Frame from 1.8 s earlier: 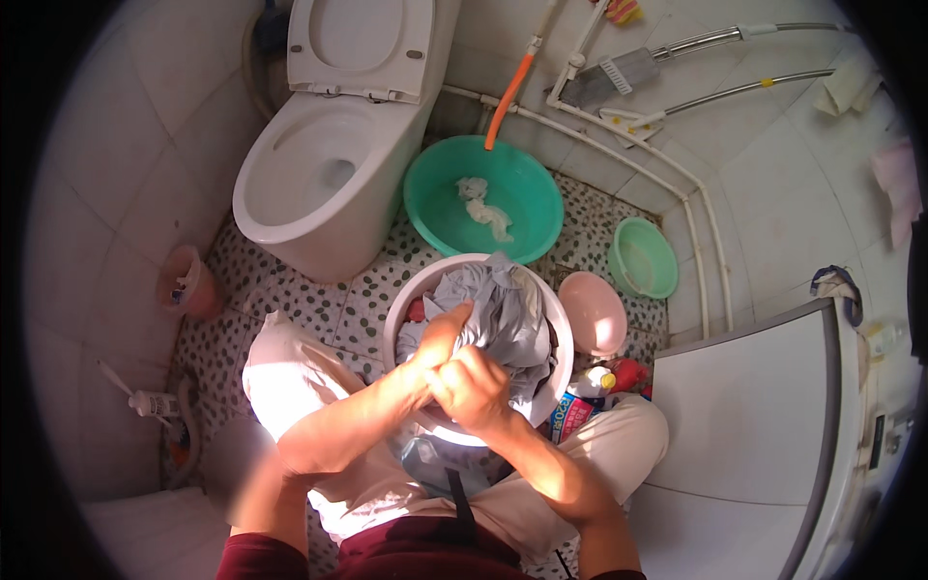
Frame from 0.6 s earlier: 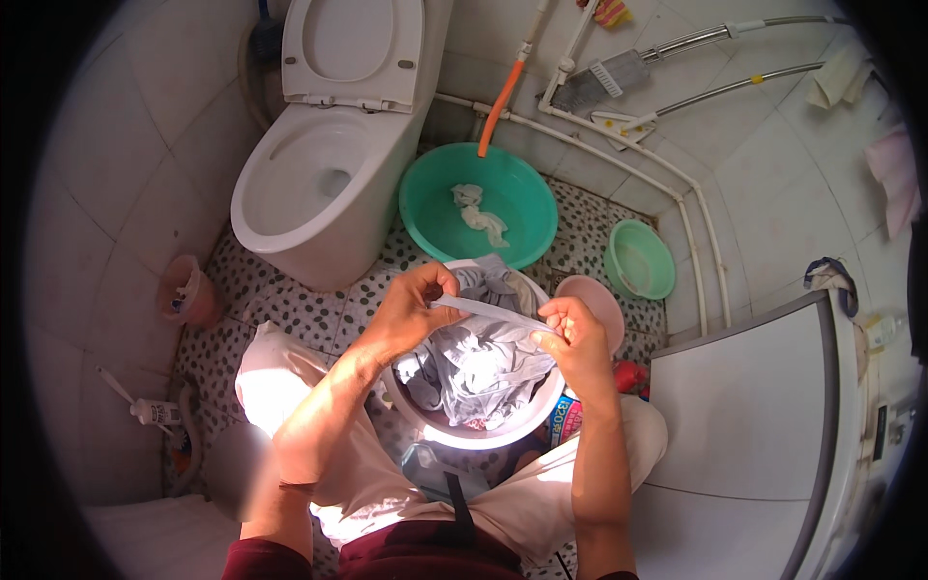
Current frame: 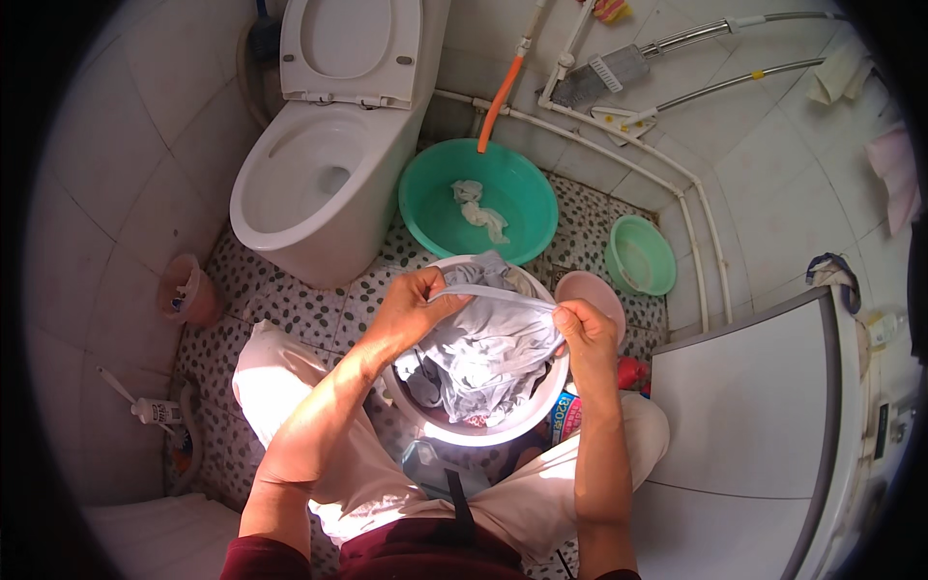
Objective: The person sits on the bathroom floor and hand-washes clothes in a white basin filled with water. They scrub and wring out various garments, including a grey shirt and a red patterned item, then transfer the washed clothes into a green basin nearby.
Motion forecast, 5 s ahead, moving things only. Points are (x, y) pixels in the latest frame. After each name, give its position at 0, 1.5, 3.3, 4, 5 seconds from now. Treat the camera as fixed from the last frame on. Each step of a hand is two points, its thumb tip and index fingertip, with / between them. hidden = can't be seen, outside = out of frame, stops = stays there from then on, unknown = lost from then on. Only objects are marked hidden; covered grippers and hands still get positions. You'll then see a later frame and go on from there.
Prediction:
grey shirt: (481, 348) (478, 311) (482, 331) (489, 330) (472, 355)
left hand: (470, 296)/(436, 305) (462, 315)/(481, 326) (465, 315)/(475, 328) (461, 309)/(477, 327) (466, 298)/(472, 289)
right hand: (550, 314)/(552, 317) (447, 356)/(462, 359) (439, 347)/(458, 352) (439, 348)/(456, 347) (513, 317)/(525, 326)

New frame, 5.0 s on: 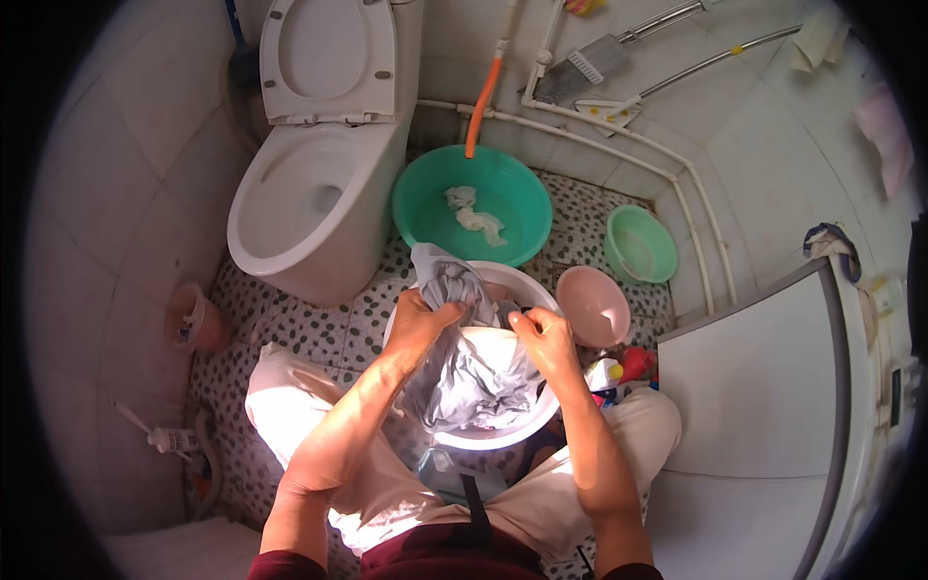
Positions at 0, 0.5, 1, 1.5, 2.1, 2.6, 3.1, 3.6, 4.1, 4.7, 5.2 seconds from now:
grey shirt: (473, 360) (471, 355) (458, 375) (490, 337) (495, 337) (490, 333) (482, 372) (494, 341) (482, 365) (496, 341) (484, 374)
left hand: (460, 304)/(465, 295) (440, 295)/(461, 293) (445, 307)/(458, 303) (471, 315)/(485, 324) (474, 319)/(488, 326) (476, 330)/(492, 326) (478, 324)/(492, 329) (472, 324)/(483, 332) (469, 302)/(479, 297) (451, 302)/(471, 327) (470, 312)/(487, 321)
right hand: (510, 318)/(523, 326) (502, 339)/(497, 336) (450, 355)/(458, 353) (449, 353)/(466, 360) (454, 358)/(469, 364) (460, 343)/(475, 353) (486, 317)/(497, 329) (446, 362)/(461, 373) (509, 320)/(518, 325) (437, 365)/(458, 367) (476, 322)/(491, 336)

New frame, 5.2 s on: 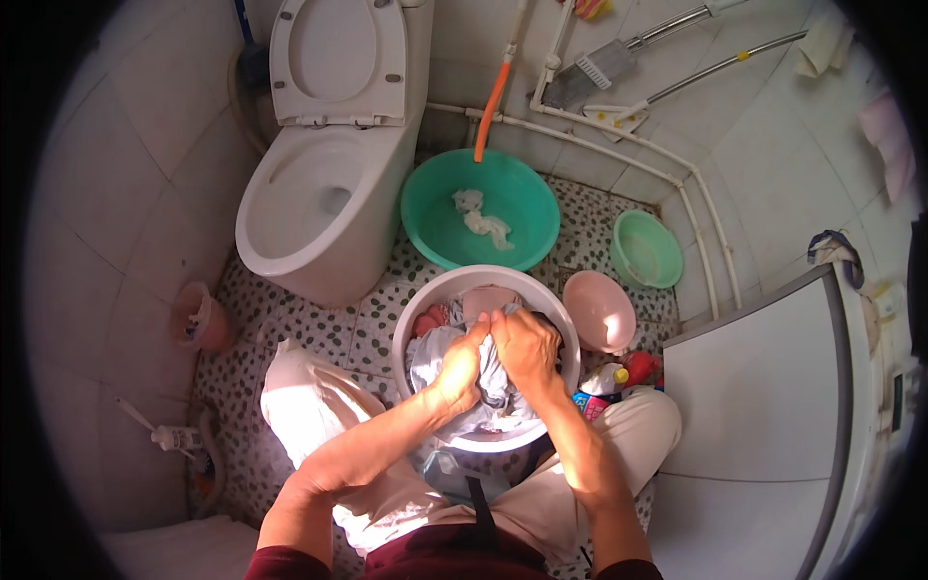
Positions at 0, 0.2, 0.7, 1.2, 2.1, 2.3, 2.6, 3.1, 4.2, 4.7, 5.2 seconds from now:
grey shirt: (490, 377) (504, 344) (488, 374) (504, 350) (476, 371) (504, 347) (491, 341) (502, 341) (476, 375) (487, 371) (481, 377)
left hand: (476, 315)/(493, 324) (465, 318)/(480, 333) (465, 313)/(479, 337) (456, 305)/(469, 328) (461, 315)/(477, 334) (454, 312)/(470, 330) (469, 318)/(477, 337) (460, 318)/(474, 338) (467, 311)/(484, 329) (489, 321)/(487, 319) (472, 304)/(491, 327)
right hand: (482, 325)/(497, 339) (452, 361)/(473, 372) (483, 328)/(500, 344) (448, 368)/(467, 380) (470, 346)/(486, 358) (452, 371)/(471, 379) (466, 356)/(484, 370) (458, 364)/(477, 376) (481, 336)/(493, 348) (510, 310)/(511, 331) (483, 329)/(495, 340)

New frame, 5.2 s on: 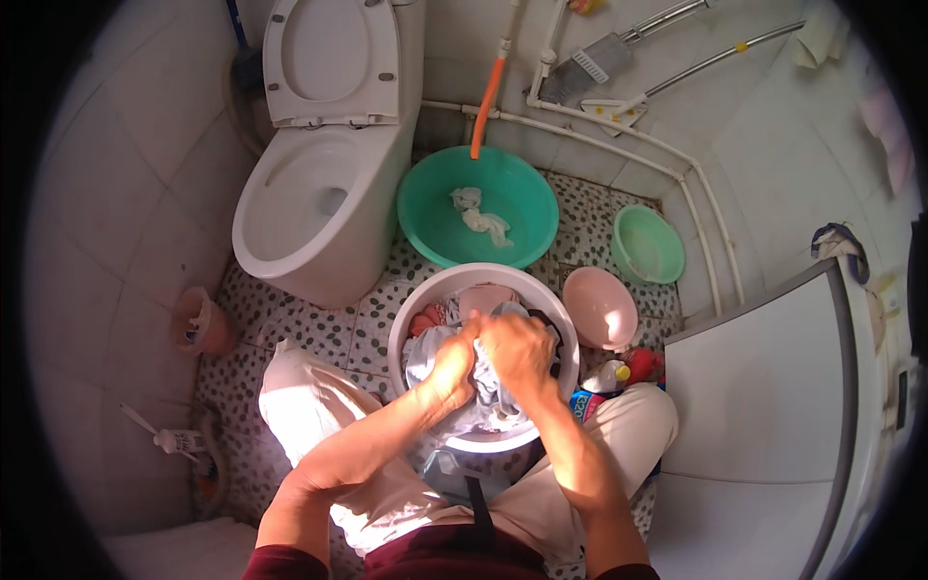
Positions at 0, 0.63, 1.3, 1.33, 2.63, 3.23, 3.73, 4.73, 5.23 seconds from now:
grey shirt: (481, 377) (502, 341) (502, 349) (501, 348) (485, 381) (481, 387) (503, 369) (485, 368) (486, 374)
left hand: (472, 303)/(491, 326) (469, 313)/(482, 328) (456, 303)/(467, 330) (459, 306)/(471, 334) (477, 312)/(491, 336) (466, 322)/(486, 335) (481, 321)/(501, 333) (465, 293)/(472, 300) (467, 307)/(491, 322)
right hand: (483, 329)/(495, 340) (450, 365)/(464, 374) (430, 382)/(454, 390) (440, 373)/(463, 382) (487, 322)/(499, 338) (468, 350)/(474, 352) outside/(334, 546) (496, 327)/(501, 329) (485, 319)/(496, 328)

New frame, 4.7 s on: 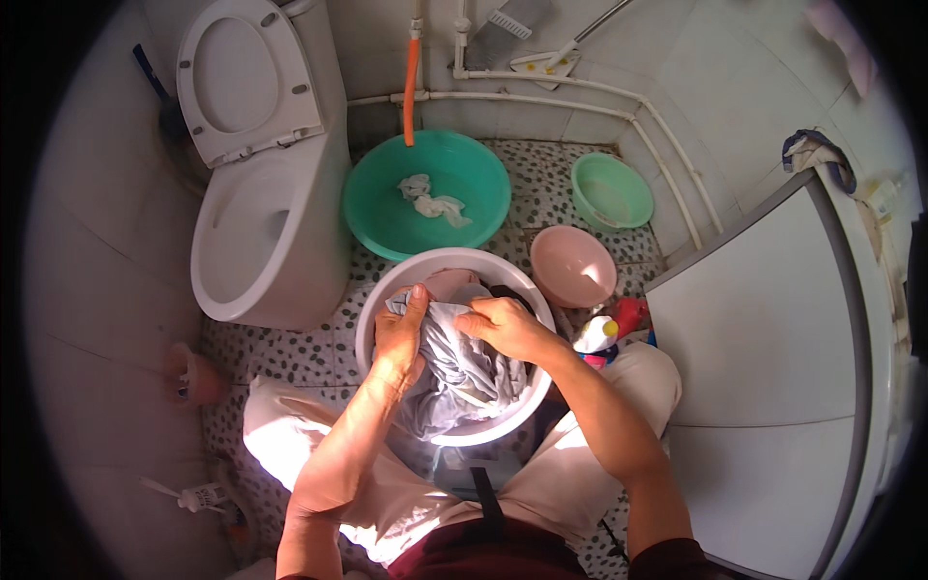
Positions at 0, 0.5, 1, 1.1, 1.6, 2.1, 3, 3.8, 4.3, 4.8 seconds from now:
grey shirt: (457, 360) (461, 365) (475, 336) (461, 369) (456, 377) (480, 336) (457, 361) (472, 338) (476, 335) (458, 368)
left hand: (419, 288)/(429, 293) (427, 300)/(456, 310) (413, 308)/(438, 313) (423, 314)/(446, 316) (425, 314)/(446, 315) (414, 310)/(423, 324) (414, 298)/(452, 313) (399, 287)/(420, 305) (411, 312)/(435, 310) (433, 314)/(454, 313)
right hand: (456, 316)/(465, 315) (446, 310)/(460, 316) (407, 362)/(428, 365) (425, 333)/(444, 338) (431, 328)/(439, 327) (405, 372)/(420, 371) (449, 296)/(465, 310) (422, 341)/(440, 345) (405, 345)/(418, 340) (439, 308)/(450, 315)

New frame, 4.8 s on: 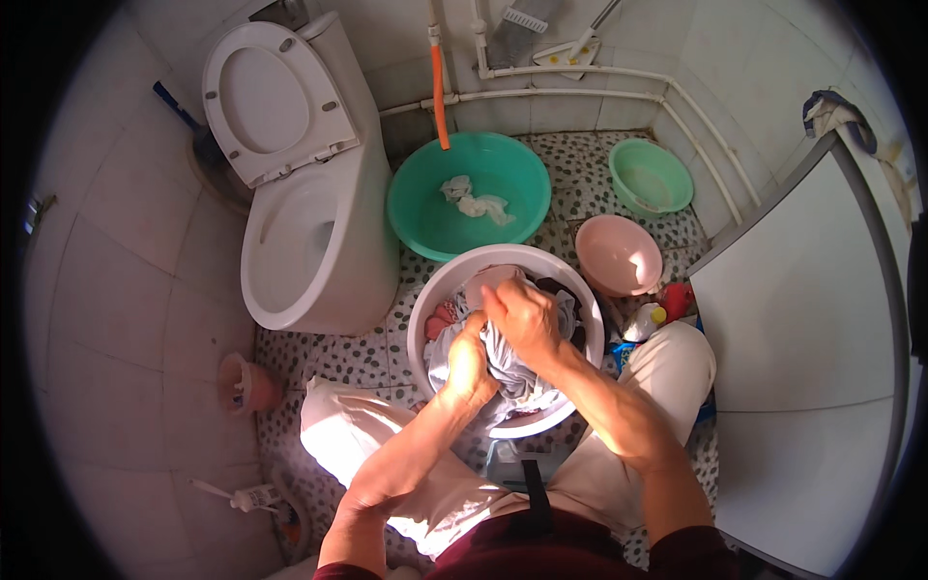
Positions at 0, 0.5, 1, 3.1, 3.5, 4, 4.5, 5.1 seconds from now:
grey shirt: (505, 362) (518, 338) (515, 364) (506, 370) (546, 306) (507, 372) (522, 338) (504, 364)
left hand: (479, 312)/(499, 309) (459, 315)/(478, 308) (509, 330)/(504, 313) (485, 308)/(503, 310) (481, 307)/(503, 305) (469, 311)/(485, 313) (459, 302)/(458, 321) (483, 315)/(501, 316)
right hand: (483, 305)/(494, 311) (446, 362)/(463, 367) (501, 309)/(517, 311) (479, 307)/(496, 312) (482, 312)/(496, 316) (473, 328)/(483, 328) (440, 401)/(457, 400) (484, 298)/(500, 304)

